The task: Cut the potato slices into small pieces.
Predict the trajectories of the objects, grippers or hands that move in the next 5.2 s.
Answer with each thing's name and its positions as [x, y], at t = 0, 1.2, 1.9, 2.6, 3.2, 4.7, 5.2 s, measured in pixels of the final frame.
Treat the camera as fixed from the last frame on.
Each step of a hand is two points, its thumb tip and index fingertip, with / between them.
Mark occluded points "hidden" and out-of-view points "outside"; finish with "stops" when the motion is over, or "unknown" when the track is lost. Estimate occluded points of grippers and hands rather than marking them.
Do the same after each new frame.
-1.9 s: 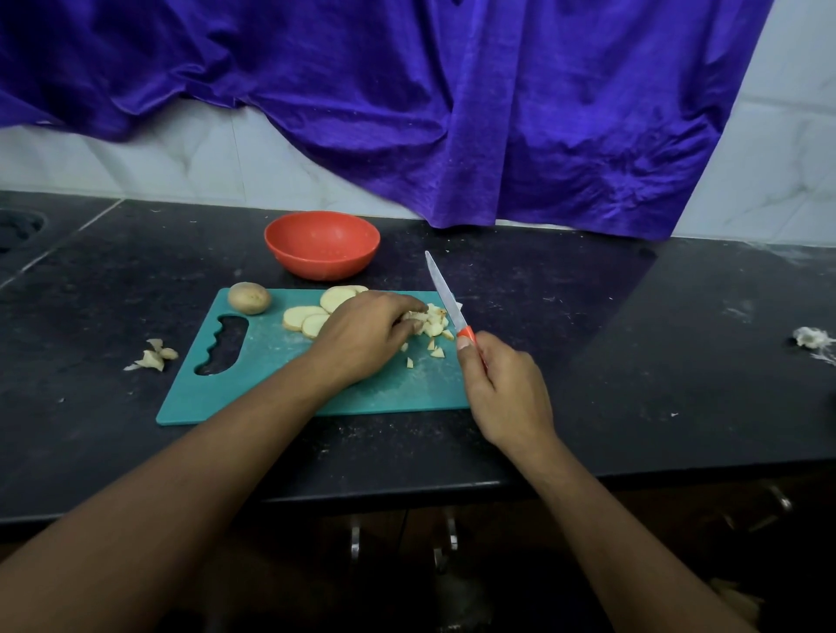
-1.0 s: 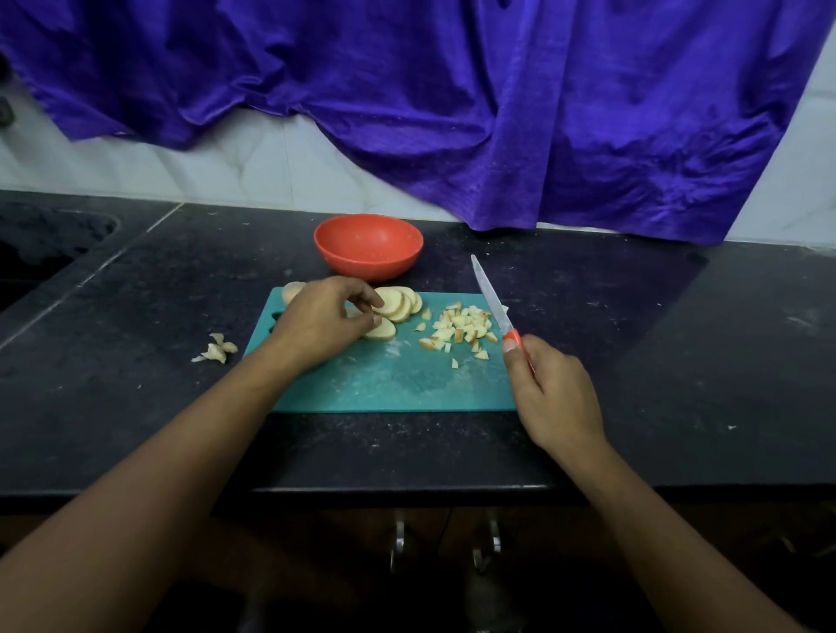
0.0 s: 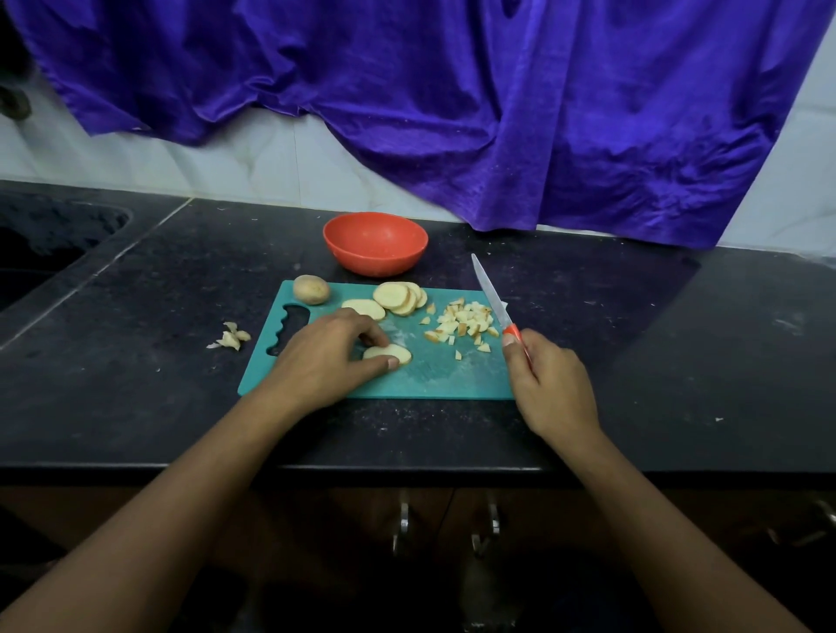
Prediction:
knife with orange handle: [499, 308] [453, 331] [489, 323] [513, 327] [523, 324] [413, 363] [425, 367]
left hand: [398, 360]/[385, 344] [366, 352]/[392, 330] [402, 362]/[385, 327] [403, 362]/[386, 332] [404, 362]/[387, 333] [400, 370]/[388, 353] [401, 369]/[386, 353]
right hand: [506, 335]/[510, 369] [468, 341]/[483, 379] [501, 331]/[506, 361] [524, 336]/[527, 347] [532, 332]/[537, 343] [424, 401]/[431, 384] [431, 384]/[440, 393]

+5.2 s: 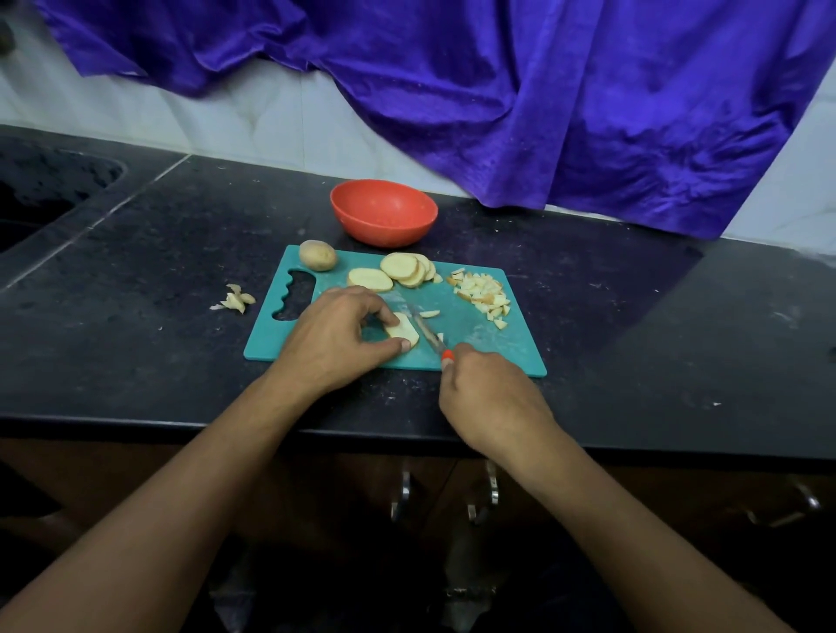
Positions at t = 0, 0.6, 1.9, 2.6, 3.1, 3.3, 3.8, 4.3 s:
knife with orange handle: [435, 339] [423, 329] [431, 337] [413, 337] [412, 339] [417, 346] [431, 339] [415, 343]
left hand: [409, 340]/[395, 323] [409, 340]/[395, 322] [409, 341]/[394, 327] [405, 342]/[392, 328] [403, 341]/[393, 330] [403, 342]/[391, 331] [405, 340]/[392, 331] [386, 328]/[388, 326]
right hand: [440, 356]/[448, 366] [425, 345]/[437, 354] [435, 357]/[442, 364] [419, 358]/[428, 360] [418, 378]/[429, 359] [424, 378]/[434, 365] [432, 367]/[442, 365] [419, 358]/[428, 375]

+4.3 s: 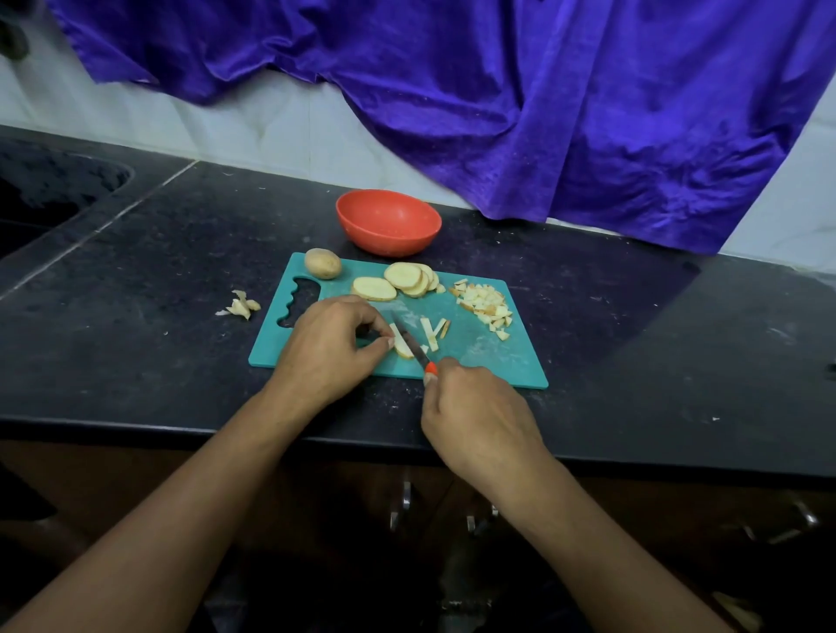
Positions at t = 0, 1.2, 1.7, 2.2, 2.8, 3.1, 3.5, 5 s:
knife with orange handle: [419, 352] [417, 355] [435, 345] [451, 335] [448, 334] [470, 340] [484, 341] [471, 344]
oval potato slice: [401, 342] [404, 347] [410, 342] [415, 340] stops
left hand: [391, 337]/[393, 335] [391, 341]/[391, 340] [392, 340]/[391, 336] [394, 341]/[389, 338] [420, 336]/[422, 323] [463, 336]/[471, 323] [493, 297]/[493, 297] [393, 340]/[403, 324]
right hand: [423, 367]/[431, 385] [424, 378]/[432, 384] [436, 361]/[439, 386] [459, 353]/[466, 367] [458, 348]/[466, 356] [474, 350]/[480, 359] [491, 352]/[492, 357] [479, 352]/[488, 365]

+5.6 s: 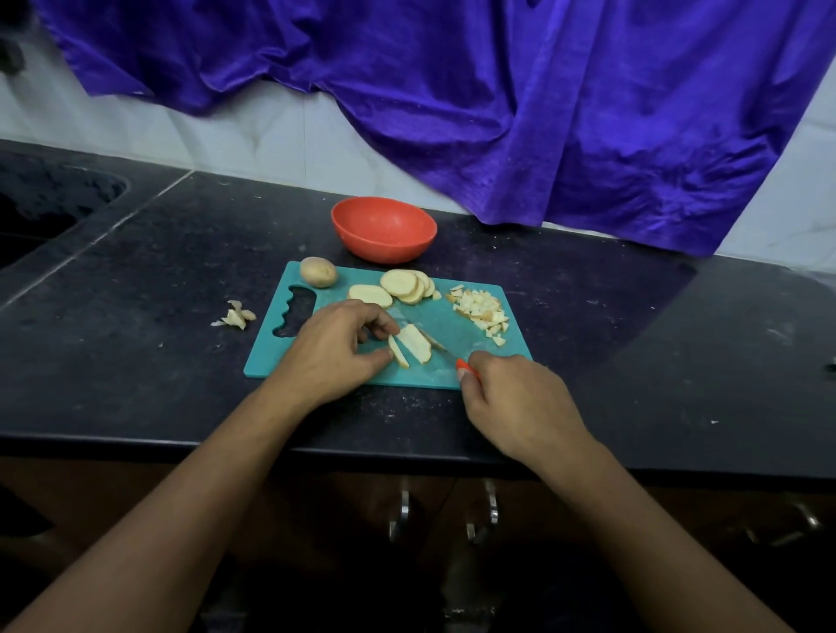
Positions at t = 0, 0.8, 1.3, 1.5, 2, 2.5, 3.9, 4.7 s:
knife with orange handle: [449, 355] [458, 341] [459, 345] [456, 353] [446, 353] [437, 354] [436, 342] [424, 352]
left hand: [388, 352]/[397, 333] [406, 351]/[422, 330] [422, 349]/[408, 328] [423, 347]/[400, 331] [416, 340]/[402, 319] [393, 331]/[396, 329] [410, 350]/[404, 327] [409, 347]/[402, 328]
right hand: [456, 361]/[467, 376] [467, 355]/[472, 373] [467, 356]/[472, 375] [464, 363]/[472, 387] [452, 364]/[461, 383] [443, 365]/[452, 381] [440, 352]/[452, 377] [427, 382]/[437, 380]

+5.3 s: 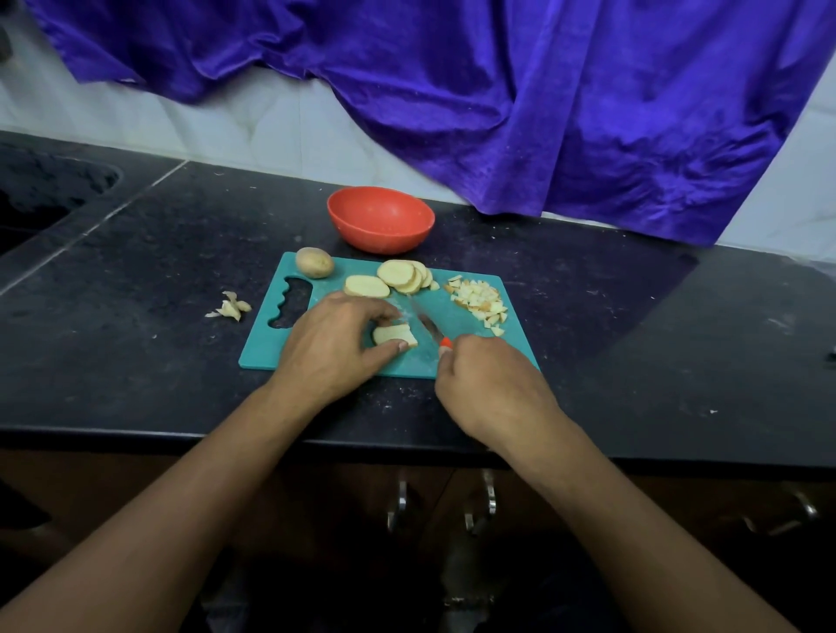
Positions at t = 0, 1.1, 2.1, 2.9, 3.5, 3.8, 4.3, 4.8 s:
knife with orange handle: [435, 330] [431, 346] [411, 324] [423, 329] [399, 331] [405, 346] [423, 341] [400, 336]
left hand: [406, 336]/[399, 307] [402, 338]/[393, 317] [396, 339]/[389, 314] [395, 339]/[390, 317] [394, 339]/[386, 326] [394, 339]/[386, 328] [394, 340]/[385, 325] [387, 340]/[382, 324]
right hand: [437, 342]/[447, 371] [437, 362]/[445, 391] [411, 346]/[424, 357] [424, 355]/[436, 362] [402, 359]/[416, 360] [403, 374]/[416, 372] [427, 360]/[436, 386] [403, 356]/[415, 370]

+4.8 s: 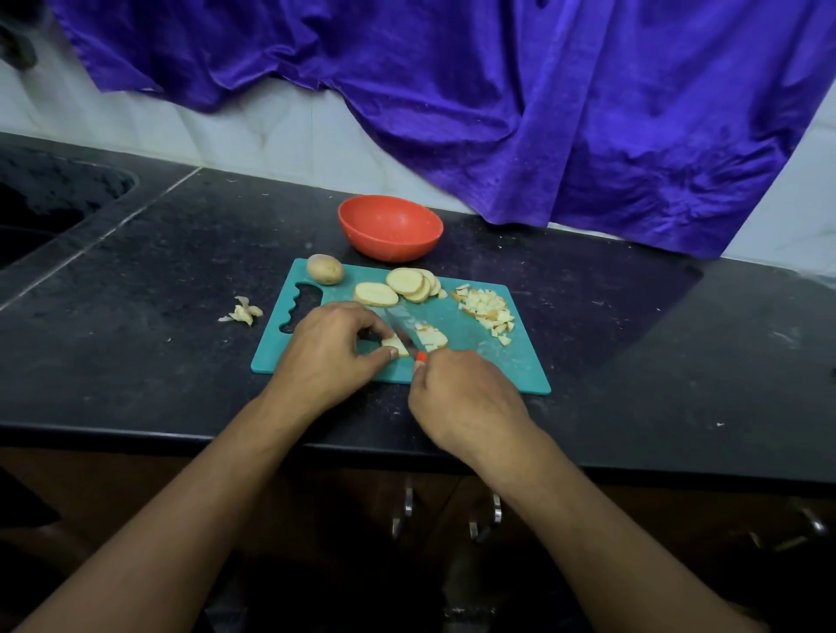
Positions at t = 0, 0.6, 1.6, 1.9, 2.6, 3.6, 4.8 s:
knife with orange handle: [410, 343] [405, 353] [420, 356] [469, 342] [446, 327] [420, 348] [417, 365]
oval potato slice: [393, 345] [393, 351] [424, 338] [473, 329] stops
oval potato slice: [376, 294] [376, 294] [376, 294] [376, 294] [381, 294] [392, 349] [389, 347]
left hand: [396, 347]/[392, 331] [395, 346]/[392, 337] [363, 327]/[379, 316] [365, 329]/[382, 320] [388, 301]/[382, 273] [396, 359]/[388, 332] [394, 357]/[384, 330]
right hand: [412, 363]/[424, 377] [407, 377]/[415, 385] [429, 370]/[443, 394] [474, 353]/[487, 372] [457, 345]/[463, 365] [418, 365]/[433, 374] [418, 386]/[428, 393]

